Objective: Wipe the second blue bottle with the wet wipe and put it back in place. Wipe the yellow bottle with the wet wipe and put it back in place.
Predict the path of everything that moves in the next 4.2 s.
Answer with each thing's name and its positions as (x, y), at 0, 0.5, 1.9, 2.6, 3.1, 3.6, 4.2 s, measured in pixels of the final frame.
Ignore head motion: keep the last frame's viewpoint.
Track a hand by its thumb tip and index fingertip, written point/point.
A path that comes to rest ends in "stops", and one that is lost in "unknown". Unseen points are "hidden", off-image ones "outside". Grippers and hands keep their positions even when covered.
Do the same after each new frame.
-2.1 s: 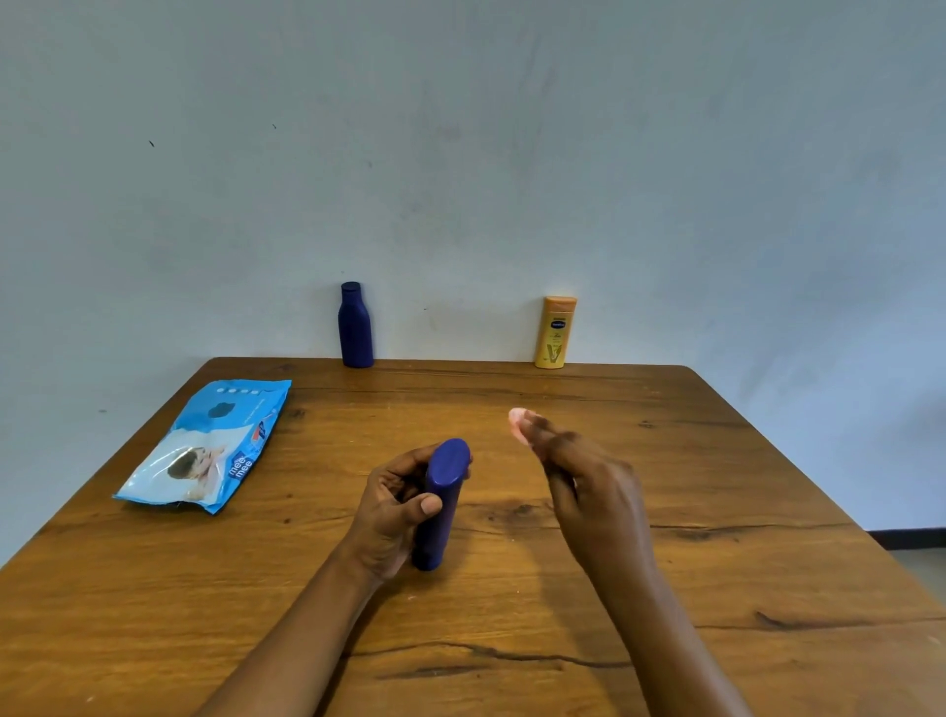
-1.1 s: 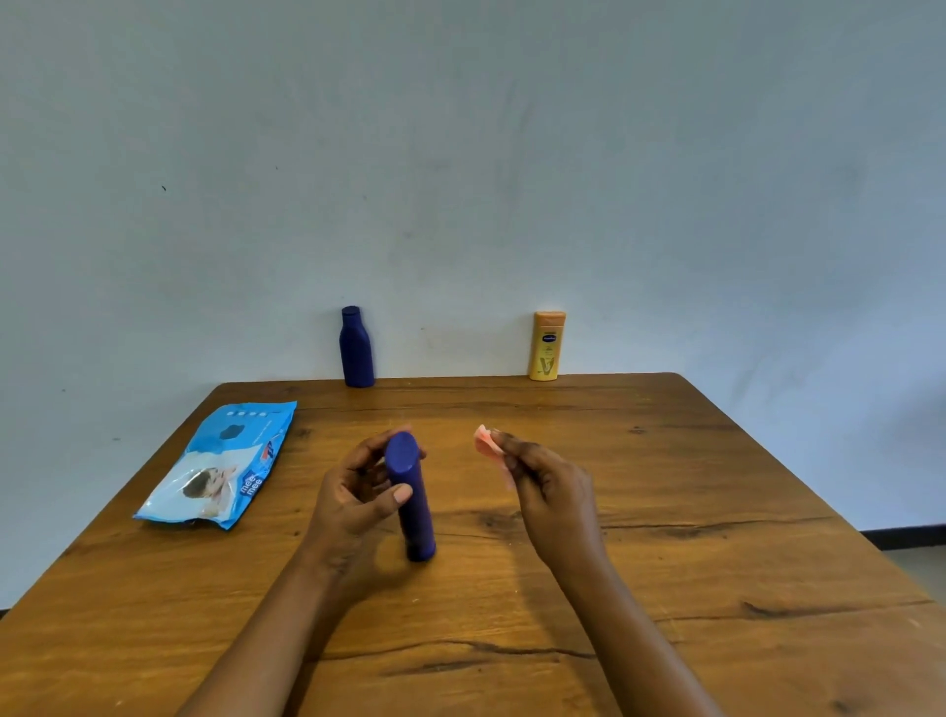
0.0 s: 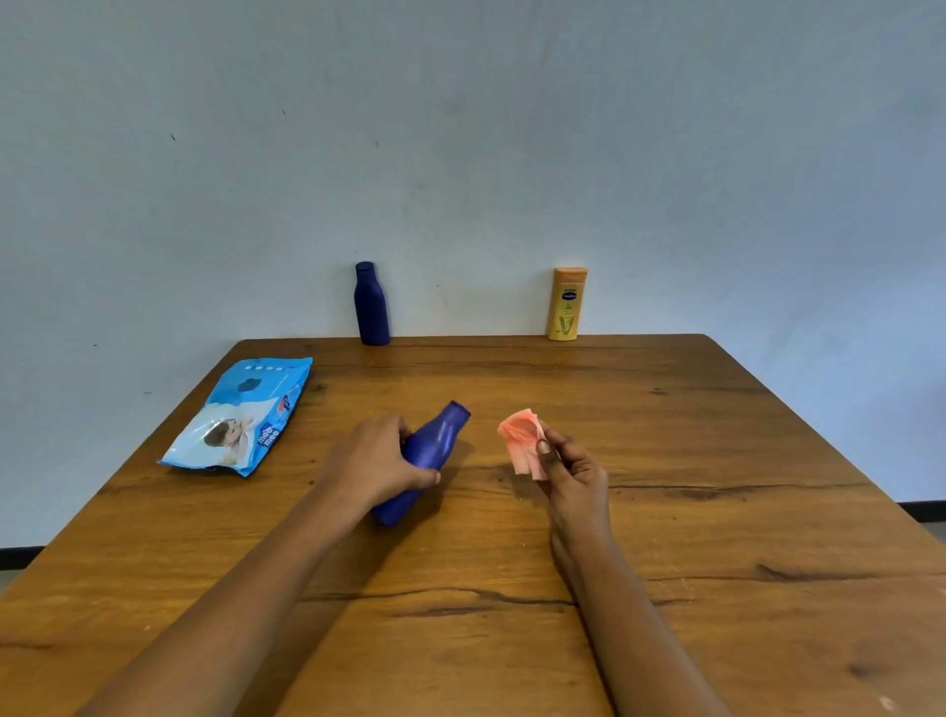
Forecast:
dark blue bottle: (421, 460) (443, 346) (460, 304) stops
pink wet wipe: (522, 442) (508, 390) (503, 373) (543, 378) (596, 371) (605, 367) (630, 385)
yellow Vaseline lotion bottle: (566, 305) (566, 305) (566, 305) (566, 305) (572, 302) (577, 303) (510, 430)
left hand: (440, 476)/(411, 434) (465, 349)/(433, 341) (463, 314)/(443, 296) (469, 312)/(454, 294) (576, 267)/(557, 265) (587, 277)/(561, 266) (548, 380)/(521, 354)
right hand: (537, 444)/(533, 427) (522, 391)/(515, 378) (517, 374)/(507, 362) (556, 378)/(549, 368) (611, 370)/(601, 360) (620, 369)/(615, 356) (641, 389)/(643, 377)

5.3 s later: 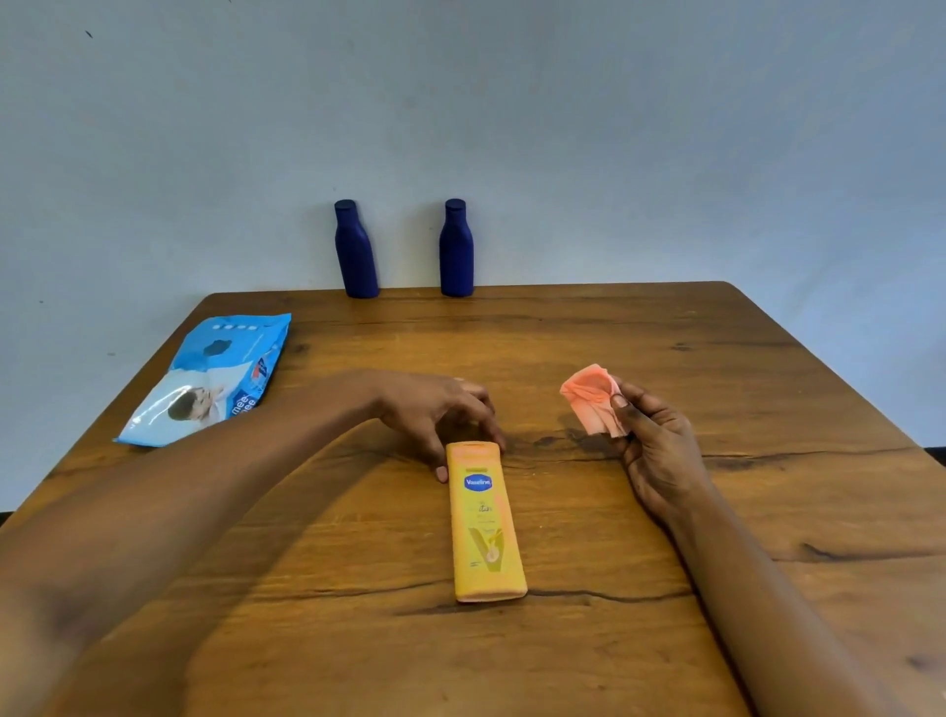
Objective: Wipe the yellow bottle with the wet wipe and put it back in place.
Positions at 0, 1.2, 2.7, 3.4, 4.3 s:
pink wet wipe: (594, 399) (488, 454) (541, 447) (562, 438) (492, 454)
yellow Vaseline lotion bottle: (483, 520) (524, 471) (514, 474) (518, 468) (522, 463)
left hand: (452, 475)/(507, 445) (467, 522)/(453, 463) (480, 525)/(455, 463) (484, 520)/(457, 455) (469, 515)/(454, 437)
right hand: (616, 397)/(601, 381) (453, 494)/(452, 439) (509, 488)/(520, 431) (516, 486)/(536, 425) (436, 529)/(464, 451)

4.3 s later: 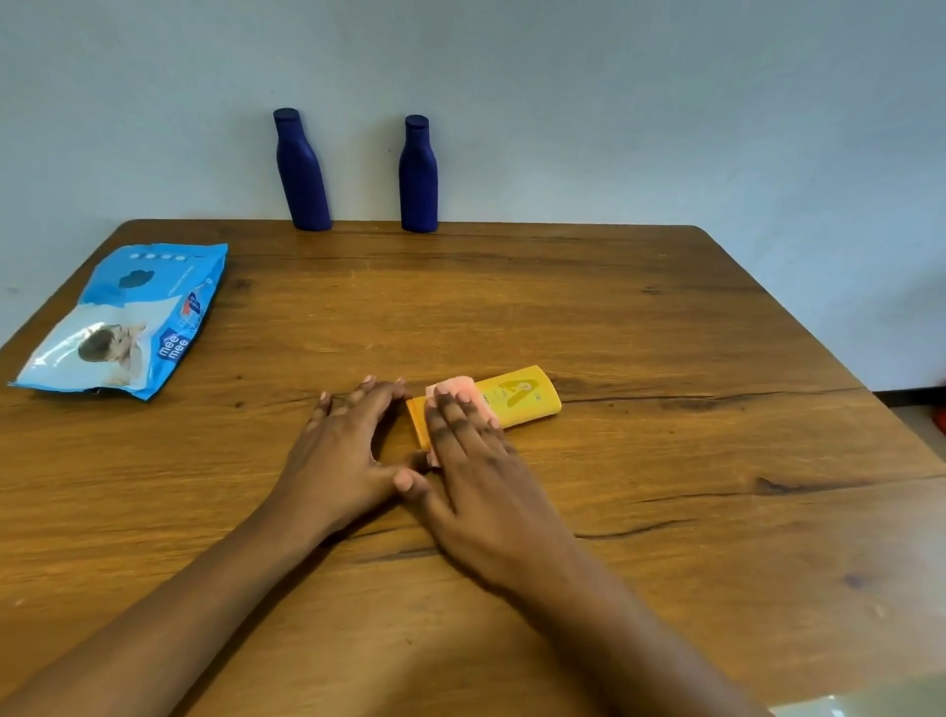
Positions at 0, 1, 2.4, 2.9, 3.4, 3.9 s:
pink wet wipe: (458, 395) (455, 387) (456, 393) (446, 380) (565, 358) (492, 373)
left hand: (433, 458)/(416, 379) (436, 445)/(415, 376) (419, 426)/(417, 386) stops
right hand: (397, 474)/(427, 392) (385, 472)/(423, 386) (442, 410)/(426, 370) (408, 444)/(409, 377) (509, 393)/(527, 340) (421, 429)/(451, 366)

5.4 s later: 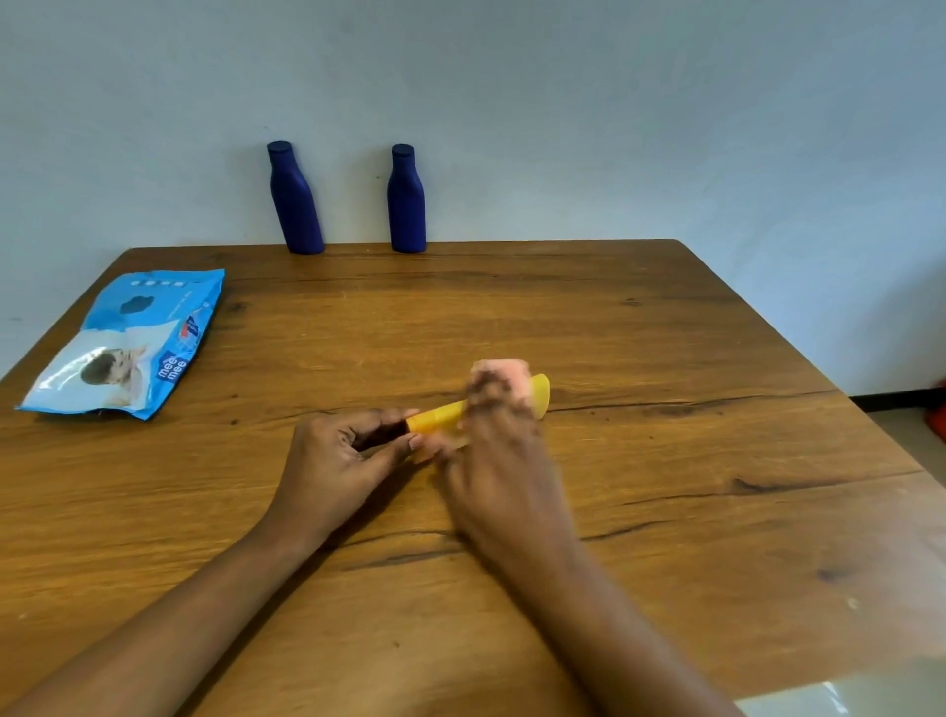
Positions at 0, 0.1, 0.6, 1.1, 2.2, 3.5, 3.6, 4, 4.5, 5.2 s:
pink wet wipe: (503, 378) (432, 400) (496, 381) (435, 424) (443, 443) (437, 414) (438, 409) (435, 412) (440, 415) (459, 404)
yellow Vaseline lotion bottle: (470, 412) (482, 419) (468, 429) (479, 434) (475, 421) stops
left hand: (426, 442)/(417, 413) (423, 435)/(421, 417) (406, 426)/(400, 402) (427, 490)/(412, 419) (440, 476)/(408, 396) (429, 466)/(410, 394) (420, 455)/(408, 393) (427, 457)/(411, 393) (428, 472)/(416, 391) (434, 475)/(415, 395)
right hand: (426, 435)/(463, 373) (359, 486)/(396, 402) (487, 406)/(464, 366) (405, 482)/(393, 422) (443, 453)/(425, 410) (389, 475)/(401, 409) (374, 469)/(398, 403) (383, 478)/(392, 411) (393, 496)/(411, 414) (384, 491)/(429, 401)

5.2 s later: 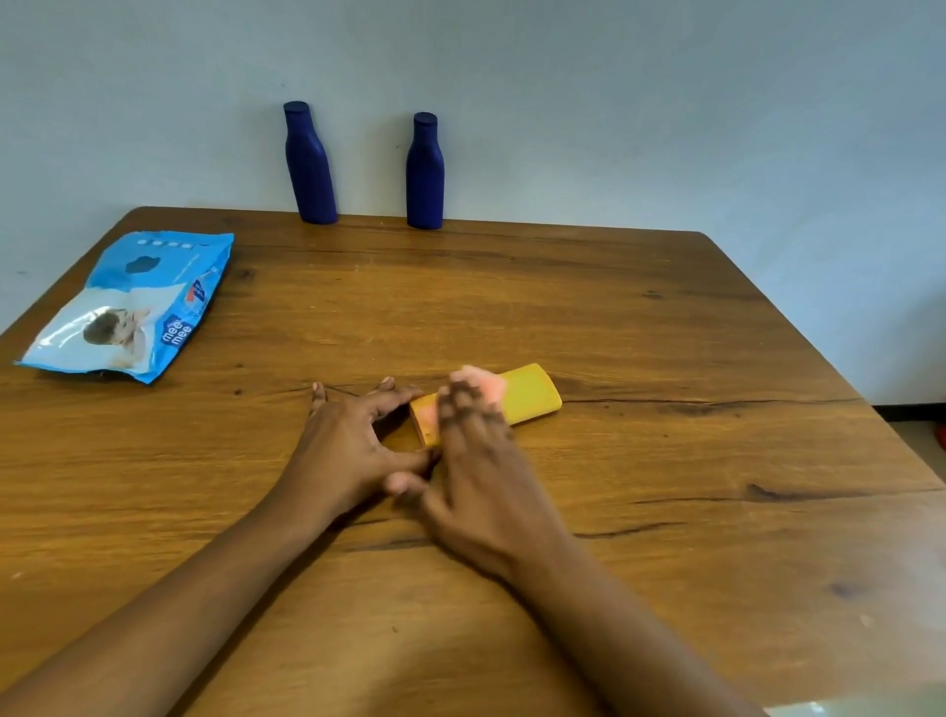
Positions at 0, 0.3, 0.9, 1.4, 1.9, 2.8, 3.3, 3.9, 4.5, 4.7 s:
pink wet wipe: (471, 389) (521, 367) (535, 382) (532, 378) (475, 384) (518, 389) (517, 377) (483, 376) (520, 355) (466, 365)
yellow Vaseline lotion bottle: (491, 404) (481, 406) (484, 408) (483, 404) (504, 395) (490, 400) (487, 404) (482, 392) (479, 388) (494, 385)
left hand: (442, 460)/(426, 376) (454, 454)/(427, 376) (450, 455)/(426, 375) (452, 454)/(430, 374) (449, 446)/(430, 371) (446, 447)/(431, 371) (446, 445)/(428, 371) (427, 421)/(428, 376) (429, 413)/(432, 377) (421, 409)/(426, 377)
right hand: (390, 474)/(440, 383) (440, 421)/(486, 357) (470, 445)/(508, 370) (452, 441)/(496, 368) (403, 474)/(440, 381) (476, 459)/(495, 380) (497, 425)/(485, 373) (497, 378)/(472, 372) (477, 415)/(476, 350) (391, 449)/(408, 369)

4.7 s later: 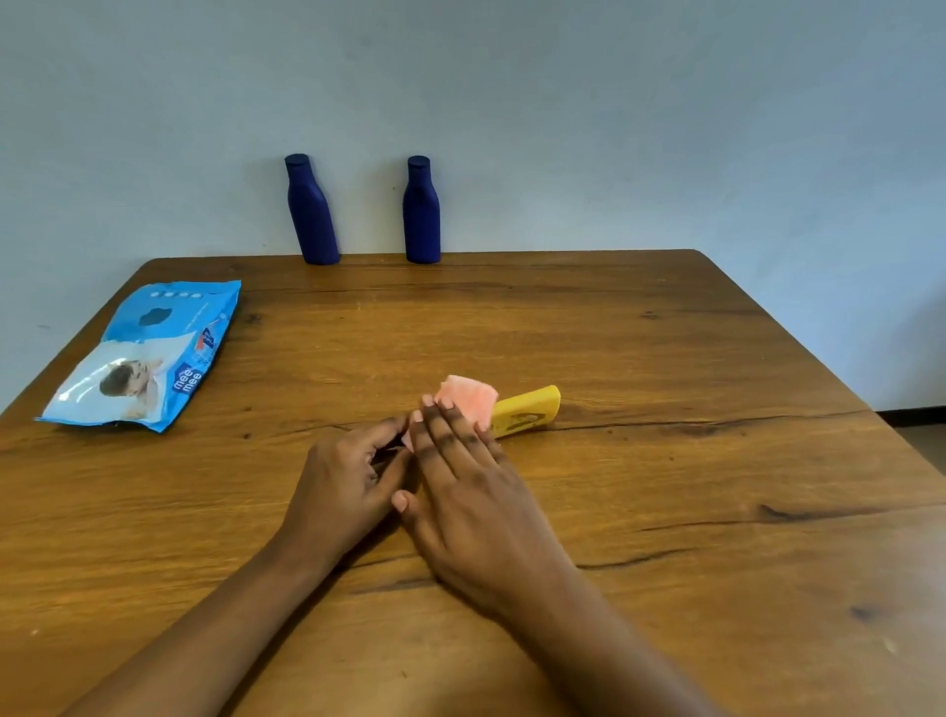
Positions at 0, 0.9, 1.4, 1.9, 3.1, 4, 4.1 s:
pink wet wipe: (464, 401) (472, 396) (466, 410) (482, 394) (525, 391) (527, 368) (523, 371)
yellow Vaseline lotion bottle: (494, 418) (497, 411) (473, 424) (475, 418) (480, 415) (481, 412) (473, 417)
right hand: (393, 489)/(408, 407) (410, 460)/(417, 394) (487, 419)/(475, 387) (485, 407)/(498, 347) (515, 441)/(506, 400) (539, 401)/(529, 359) (492, 425)/(477, 385)

